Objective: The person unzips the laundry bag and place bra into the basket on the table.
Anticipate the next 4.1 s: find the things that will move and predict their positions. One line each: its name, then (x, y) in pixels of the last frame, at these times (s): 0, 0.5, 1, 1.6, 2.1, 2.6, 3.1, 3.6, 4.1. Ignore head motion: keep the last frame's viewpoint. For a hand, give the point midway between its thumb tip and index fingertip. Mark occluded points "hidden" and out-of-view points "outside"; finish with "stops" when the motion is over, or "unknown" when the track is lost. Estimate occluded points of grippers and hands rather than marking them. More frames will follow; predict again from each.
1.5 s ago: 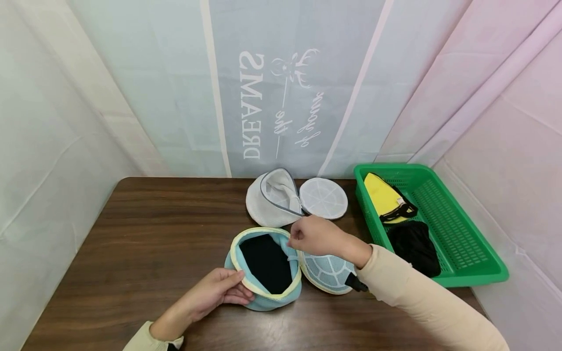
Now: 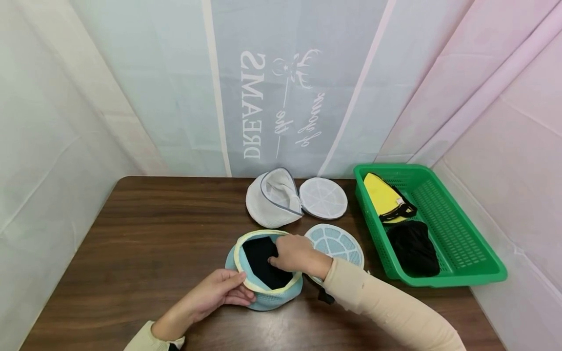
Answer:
black bra: (267, 264) (268, 266) (268, 268) (268, 267) (269, 267) (270, 263) (275, 257) (282, 253) (290, 249)
right hand: (279, 263) (277, 263) (273, 266) (276, 265) (278, 264) (281, 255) (293, 244) (303, 239) (313, 236)

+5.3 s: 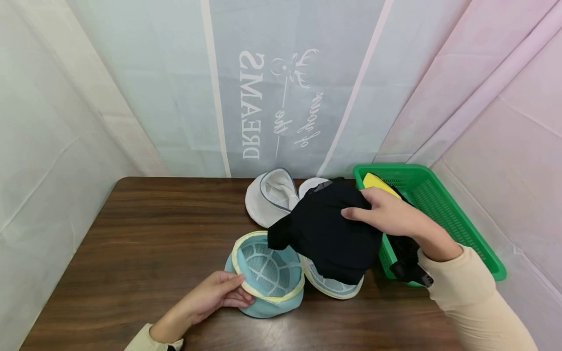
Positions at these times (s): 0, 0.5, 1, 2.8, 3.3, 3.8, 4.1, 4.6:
black bra: (334, 230) (371, 216) (412, 210) hidden (435, 239) (422, 243) (419, 243) hidden
right hand: (362, 218) (395, 204) (440, 201) unknown

